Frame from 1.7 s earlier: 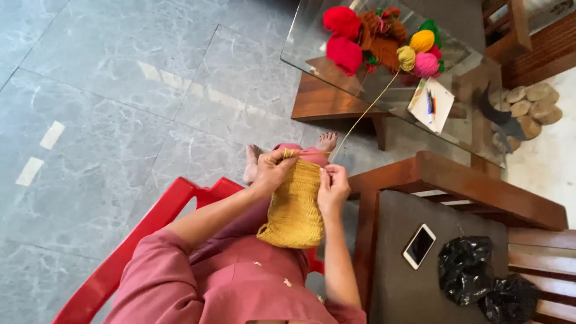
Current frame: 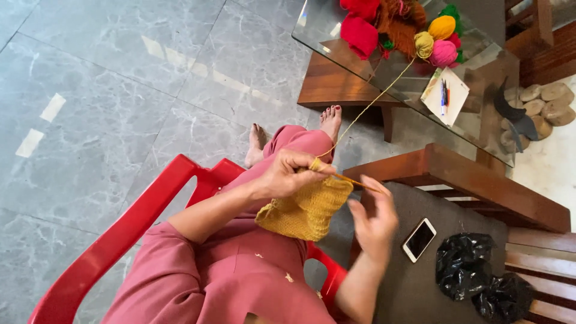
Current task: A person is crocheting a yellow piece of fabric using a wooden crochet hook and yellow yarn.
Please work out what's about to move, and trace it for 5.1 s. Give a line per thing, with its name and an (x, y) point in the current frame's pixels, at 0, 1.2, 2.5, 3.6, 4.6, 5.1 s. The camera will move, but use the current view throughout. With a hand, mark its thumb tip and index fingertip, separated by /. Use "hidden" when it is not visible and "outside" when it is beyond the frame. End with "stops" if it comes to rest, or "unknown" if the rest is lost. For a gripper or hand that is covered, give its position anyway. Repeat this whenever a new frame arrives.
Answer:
yellow crocheted fabric: (304, 209) (325, 217) (341, 221) (320, 223) (320, 225) (311, 216)
wooden crochet hook: (353, 182) (378, 187) (407, 206) (396, 204) (366, 219) (385, 222)
left hand: (326, 176)/(332, 171) (354, 193)/(363, 177) (366, 207)/(350, 125) (343, 205)/(355, 148) (347, 188)/(356, 144) (346, 199)/(357, 144)
right hand: (356, 204)/(362, 189) (381, 185)/(373, 183) (409, 201)/(403, 201) (403, 202)/(402, 200) (359, 206)/(361, 204) (390, 221)/(390, 221)

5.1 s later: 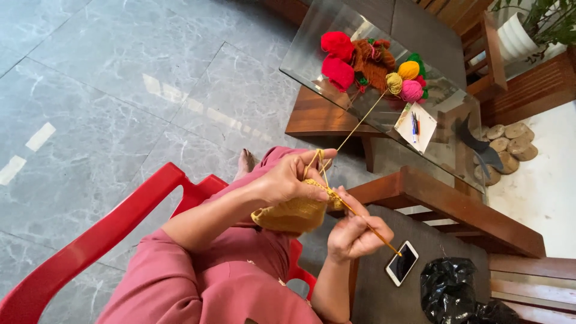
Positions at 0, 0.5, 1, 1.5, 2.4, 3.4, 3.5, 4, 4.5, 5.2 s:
yellow crocheted fabric: (295, 214) (302, 215) (299, 214) (301, 218) (306, 214) (306, 227) (305, 228) (308, 225) (308, 228) (322, 230)
wooden crochet hook: (363, 221) (365, 215) (351, 211) (374, 219) (342, 207) (377, 224) (379, 220) (376, 214) (354, 216) (370, 219)
left hand: (328, 198)/(338, 150) (332, 202)/(341, 153) (333, 198)/(336, 145) (329, 197)/(342, 160) (337, 197)/(340, 149) (333, 210)/(350, 173) (328, 209)/(350, 177) (335, 204)/(348, 173) (341, 205)/(349, 167) (324, 170)/(313, 187)
right hand: (367, 220)/(367, 220) (363, 210)/(367, 214) (346, 205)/(349, 206) (379, 219)/(376, 219) (338, 206)/(339, 209) (381, 220)/(383, 221) (380, 219)/(382, 219) (380, 213)/(381, 213) (350, 210)/(356, 209) (367, 219)/(375, 220)

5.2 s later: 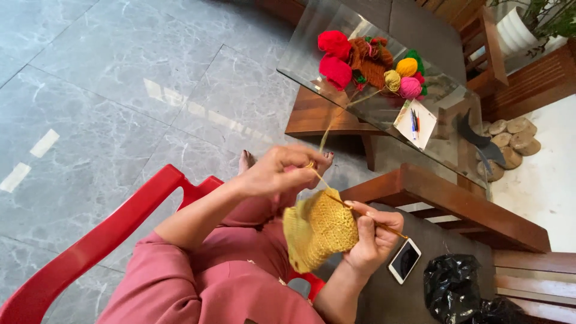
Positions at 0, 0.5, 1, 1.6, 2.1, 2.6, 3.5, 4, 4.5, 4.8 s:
yellow crocheted fabric: (320, 229) (316, 222) (309, 214) (303, 221) (306, 208) (300, 217) (302, 217) (298, 219) (302, 222) (306, 219)
wooden crochet hook: (367, 217) (369, 219) (375, 207) (380, 212) (341, 208) (372, 222) (343, 203) (369, 226) (368, 216) (352, 209)
left hand: (319, 169)/(309, 186) (337, 203)/(342, 183) (335, 199)/(344, 168) (329, 196)/(340, 170) (330, 185)/(334, 153) (325, 191)/(331, 170) (332, 200)/(321, 132) (329, 199)/(333, 134) (332, 202)/(337, 146) (336, 200)/(331, 145)
right hand: (364, 217)/(372, 218) (362, 213)/(370, 214) (381, 212)/(378, 209) (385, 210)/(382, 209) (336, 203)/(340, 205) (372, 216)/(372, 222) (335, 202)/(338, 204) (370, 223)/(371, 224) (370, 214)/(373, 217) (346, 207)/(352, 210)

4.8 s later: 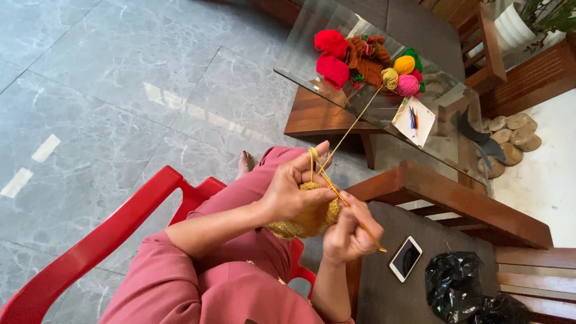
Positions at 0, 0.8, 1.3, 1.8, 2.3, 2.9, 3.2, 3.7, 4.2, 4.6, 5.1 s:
yellow crocheted fabric: (304, 219) (294, 219) (291, 225) (300, 226) (308, 213) (296, 221) (295, 223) (300, 224) (295, 209) (297, 218) (298, 216)
wooden crochet hook: (350, 207) (361, 223) (363, 221) (349, 209) (365, 202) (366, 202) (369, 204) (370, 214) (348, 208) (374, 217) (354, 197)
left hand: (334, 198)/(327, 144) (326, 196)/(331, 137) (312, 203)/(341, 172) (334, 207)/(336, 153) (332, 200)/(342, 157) (324, 200)/(340, 161) (322, 200)/(340, 164) (323, 194)/(340, 167) (330, 195)/(336, 157) (325, 189)/(333, 167) (331, 197)/(339, 159)
right hand: (344, 205)/(350, 208) (357, 220)/(357, 218) (367, 223)/(372, 222) (349, 205)/(354, 208) (370, 205)/(371, 205) (375, 202)/(373, 201) (374, 203)/(375, 202) (365, 206)/(369, 209) (346, 208)/(353, 208) (377, 215)/(376, 217) (355, 196)/(357, 199)

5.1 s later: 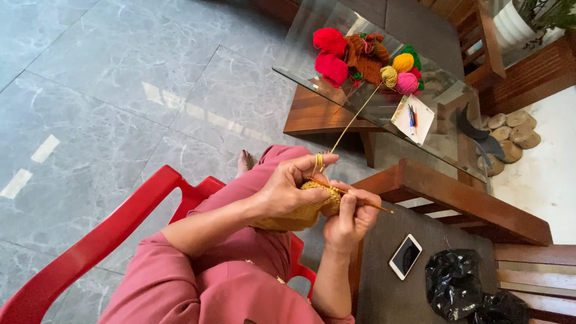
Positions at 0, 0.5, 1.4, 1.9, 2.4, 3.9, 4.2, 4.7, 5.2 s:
yellow crocheted fabric: (297, 214) (299, 220) (296, 219) (293, 227) (301, 220) (307, 218) (308, 207) (296, 218) (301, 219)
wooden crochet hook: (353, 195) (360, 203) (368, 223) (371, 213) (341, 204) (349, 205) (362, 204) (373, 206) (359, 225)
left hand: (329, 195)/(338, 157) (332, 211)/(317, 127) (328, 200)/(319, 128) (323, 205)/(340, 152) (334, 199)/(325, 137) (335, 200)/(336, 157) (329, 195)/(336, 158) (322, 195)/(335, 158) (326, 189)/(334, 157)
right hand: (353, 194)/(355, 197) (359, 202)/(363, 205) (368, 218)/(369, 220) (375, 212)/(374, 210) (337, 205)/(345, 208) (345, 199)/(346, 192) (362, 203)/(365, 205) (371, 204)/(370, 202) (354, 210)/(350, 208)

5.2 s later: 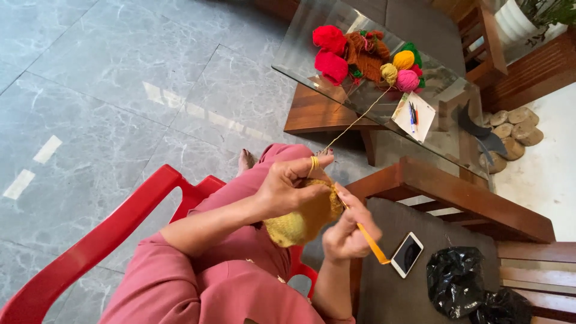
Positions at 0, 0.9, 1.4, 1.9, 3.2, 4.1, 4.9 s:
wooden crochet hook: (359, 224) (372, 220) (365, 210) (345, 207) (342, 204) (363, 226) (370, 223)
left hand: (325, 188)/(333, 156) (325, 189)/(327, 169) (332, 201)/(317, 127) (329, 203)/(317, 127) (332, 201)/(323, 133) (325, 195)/(328, 134) (316, 194)/(336, 145)
right hand: (354, 210)/(350, 207) (371, 217)/(371, 219) (356, 199)/(359, 203) (338, 201)/(342, 202) (338, 205)/(342, 207) (355, 221)/(363, 221) (365, 222)/(373, 221)

